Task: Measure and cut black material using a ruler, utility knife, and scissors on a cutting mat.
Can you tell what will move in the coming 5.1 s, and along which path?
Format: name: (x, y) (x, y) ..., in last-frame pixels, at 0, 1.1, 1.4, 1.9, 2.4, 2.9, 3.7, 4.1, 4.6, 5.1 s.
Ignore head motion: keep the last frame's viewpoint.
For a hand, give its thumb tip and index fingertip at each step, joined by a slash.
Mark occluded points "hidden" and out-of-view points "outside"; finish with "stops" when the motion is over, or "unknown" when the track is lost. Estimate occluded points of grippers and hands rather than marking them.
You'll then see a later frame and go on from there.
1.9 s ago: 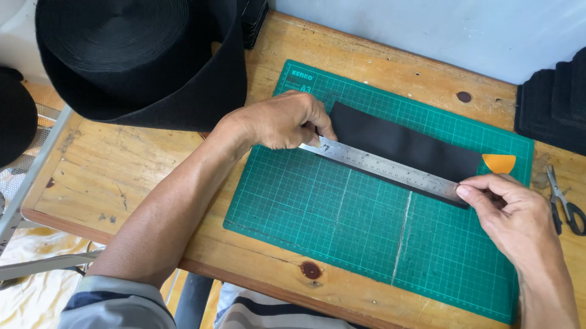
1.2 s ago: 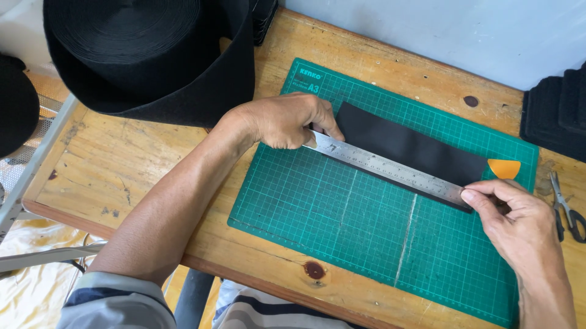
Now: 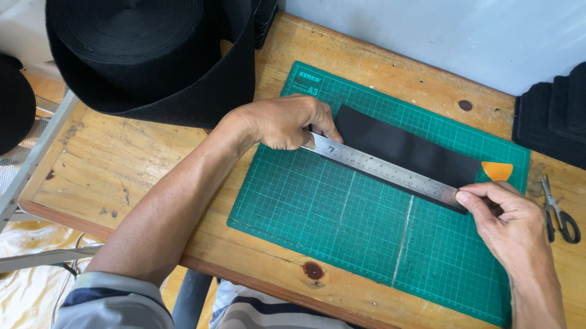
steel ruler: (377, 168) (380, 167) (380, 167) (380, 168) (379, 169) (379, 170) (379, 170) (378, 169) (382, 167) (389, 172)

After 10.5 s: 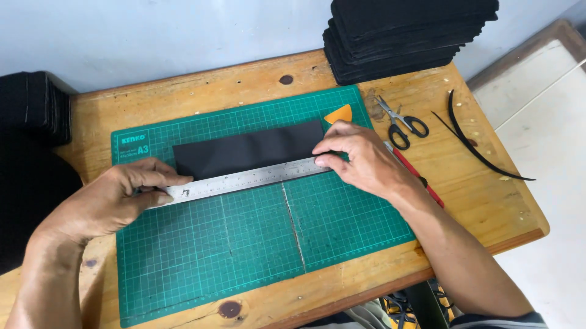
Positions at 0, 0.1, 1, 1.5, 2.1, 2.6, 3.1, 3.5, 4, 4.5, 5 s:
steel ruler: (245, 179) (246, 179) (296, 168) (282, 181) (302, 173) (295, 170) (296, 165) stops
black rectangular piece of material: (253, 158) (253, 158) (253, 163) (231, 182) stops
left hand: (167, 202)/(194, 185) (167, 202)/(193, 186) (285, 187)/(271, 133) (273, 196)/(255, 150) (289, 172)/(289, 133) (300, 186)/(288, 145) (304, 193)/(287, 143) stops
right hand: (319, 159)/(314, 154) (318, 161)/(316, 159) (345, 244)/(339, 224) (318, 256)/(324, 233) (305, 263)/(318, 236) (304, 260)/(311, 232) (316, 254)/(317, 228) (319, 253)/(320, 225) stops

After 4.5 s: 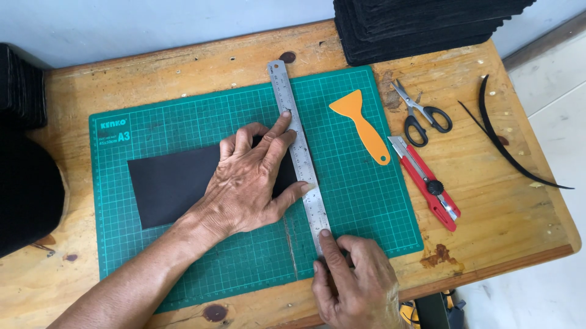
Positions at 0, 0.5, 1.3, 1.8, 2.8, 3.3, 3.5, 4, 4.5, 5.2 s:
right hand: (316, 261)/(322, 231) (316, 261)/(322, 230) (318, 259)/(322, 231) (318, 259)/(320, 232) (318, 260)/(323, 231) (318, 260)/(323, 232) (318, 260)/(323, 233) (325, 251)/(324, 227) (324, 255)/(327, 228) (415, 195)/(434, 167)

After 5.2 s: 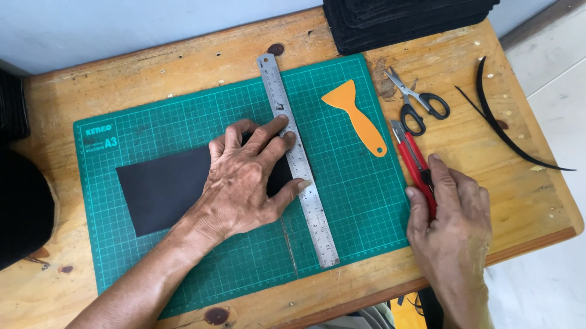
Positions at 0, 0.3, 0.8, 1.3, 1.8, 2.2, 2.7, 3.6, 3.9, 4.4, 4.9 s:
red utility knife: (417, 168) (438, 175) (365, 219) (337, 223) (334, 223) (325, 214) (323, 207) (326, 217) stops
left hand: (304, 185)/(294, 136) (304, 186)/(294, 137) (302, 185)/(294, 136) (301, 186)/(291, 146) stops
right hand: (413, 186)/(431, 156) (432, 197)/(452, 156) (363, 239)/(365, 190) (330, 238)/(339, 197) (326, 239)/(337, 198) (315, 238)/(321, 196) (315, 233)/(320, 192) (323, 239)/(328, 198) stops

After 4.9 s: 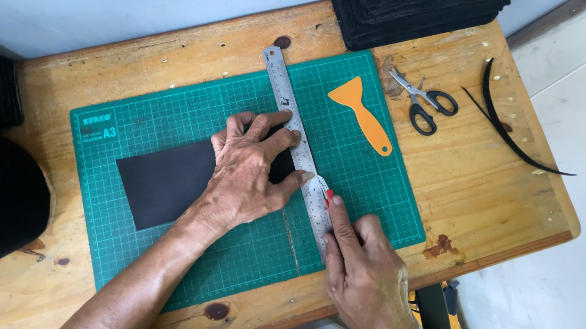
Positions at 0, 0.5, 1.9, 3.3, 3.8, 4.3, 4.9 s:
red utility knife: (333, 212) (330, 206) (329, 194) (319, 165) (322, 173) (330, 191) (338, 210)
right hand: (326, 235)/(335, 197) (318, 231)/(329, 195) (317, 217)/(326, 181) (311, 184)/(314, 135) (317, 197)/(316, 147) (321, 215)/(321, 165) (331, 239)/(327, 188)

